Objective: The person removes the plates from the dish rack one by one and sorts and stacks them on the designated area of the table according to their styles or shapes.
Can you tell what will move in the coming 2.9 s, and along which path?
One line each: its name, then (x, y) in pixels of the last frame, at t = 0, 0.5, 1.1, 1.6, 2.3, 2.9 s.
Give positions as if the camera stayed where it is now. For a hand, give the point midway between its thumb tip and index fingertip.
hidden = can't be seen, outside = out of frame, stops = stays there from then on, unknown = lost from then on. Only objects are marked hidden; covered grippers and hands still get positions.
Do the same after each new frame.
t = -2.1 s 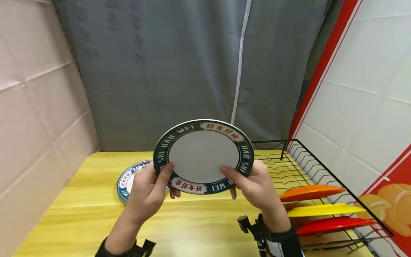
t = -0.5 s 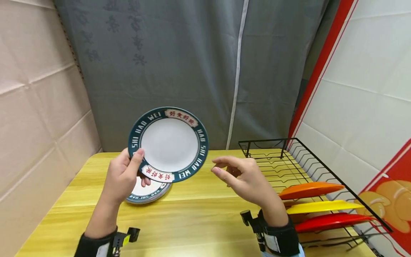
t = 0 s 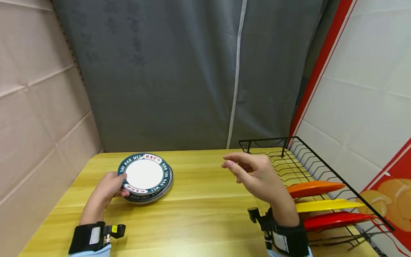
left hand: (122, 176) (124, 183) (118, 185) (140, 158) (156, 167) unknown

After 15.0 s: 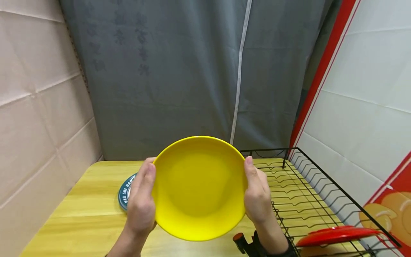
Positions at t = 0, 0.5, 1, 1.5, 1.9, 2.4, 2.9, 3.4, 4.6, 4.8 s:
yellow plate: (199, 188) (199, 190) (200, 190) (204, 188) (209, 186) (204, 184) (198, 190) (201, 190) (211, 188) (211, 188)
left hand: (162, 164) (162, 165) (163, 165) (166, 171) (174, 173) (181, 177) (181, 187) (183, 192) (157, 169) (150, 168)
right hand: (240, 165) (239, 167) (239, 167) (242, 163) (245, 160) (263, 157) (261, 160) (258, 161) (247, 168) (247, 169)

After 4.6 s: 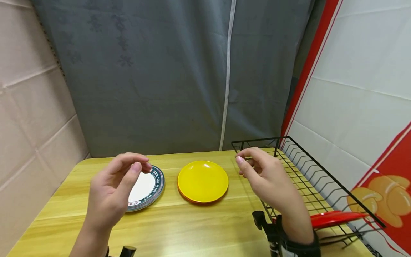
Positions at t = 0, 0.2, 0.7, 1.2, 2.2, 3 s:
red plate: (334, 219) (334, 219) (334, 219) (334, 219) (304, 226) (306, 218)
left hand: (141, 166) (133, 164) (136, 166) (144, 168) (141, 169) (138, 175)
right hand: (237, 160) (237, 162) (233, 163) (241, 177) (309, 232) (312, 219)

